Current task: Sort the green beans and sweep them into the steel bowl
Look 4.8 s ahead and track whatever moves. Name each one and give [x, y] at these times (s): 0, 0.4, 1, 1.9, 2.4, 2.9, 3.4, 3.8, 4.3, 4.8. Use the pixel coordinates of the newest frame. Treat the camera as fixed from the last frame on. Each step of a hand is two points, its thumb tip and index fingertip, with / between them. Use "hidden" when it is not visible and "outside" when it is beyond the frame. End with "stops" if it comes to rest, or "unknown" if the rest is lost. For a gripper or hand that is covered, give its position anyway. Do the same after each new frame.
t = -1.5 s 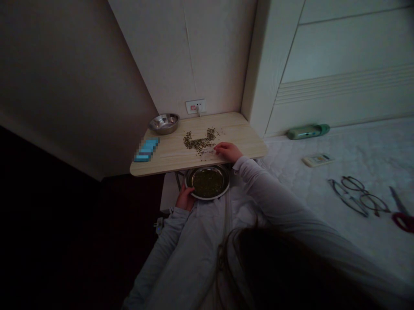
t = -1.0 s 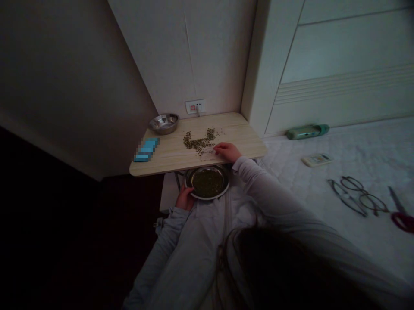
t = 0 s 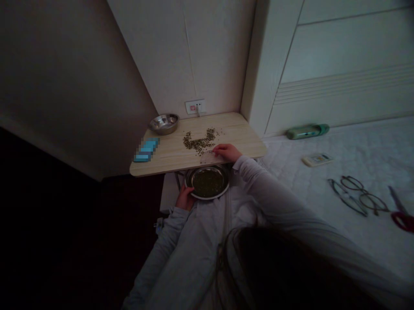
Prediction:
clear plastic scraper: [207, 157] [212, 154] [211, 156] [208, 156] [207, 157] [209, 156] [216, 147] [219, 144] [217, 148] [217, 149]
right hand: [215, 152]/[213, 153] [218, 149]/[217, 151] [218, 150]/[217, 152] [215, 151]/[213, 152] [215, 151]/[213, 153] [215, 152]/[214, 153] [222, 143]/[221, 143] [226, 142]/[224, 140] [224, 144]/[222, 143] [225, 144]/[222, 145]

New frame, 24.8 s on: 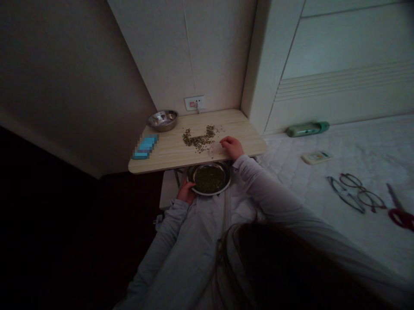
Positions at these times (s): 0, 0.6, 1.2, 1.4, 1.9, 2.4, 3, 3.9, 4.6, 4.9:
clear plastic scraper: [216, 147] [216, 148] [217, 147] [217, 149] [219, 151] [219, 152] [218, 154] [206, 154] [220, 144] [215, 142]
left hand: [197, 185]/[194, 172] [196, 188]/[194, 173] [196, 186]/[200, 180] stops
right hand: [222, 143]/[220, 144] [222, 142]/[221, 144] [224, 141]/[222, 143] [224, 142]/[222, 144] [227, 145]/[224, 146] [226, 147]/[224, 147] [225, 149]/[222, 149] [213, 152]/[211, 151] [227, 141]/[226, 141] [220, 142]/[220, 141]

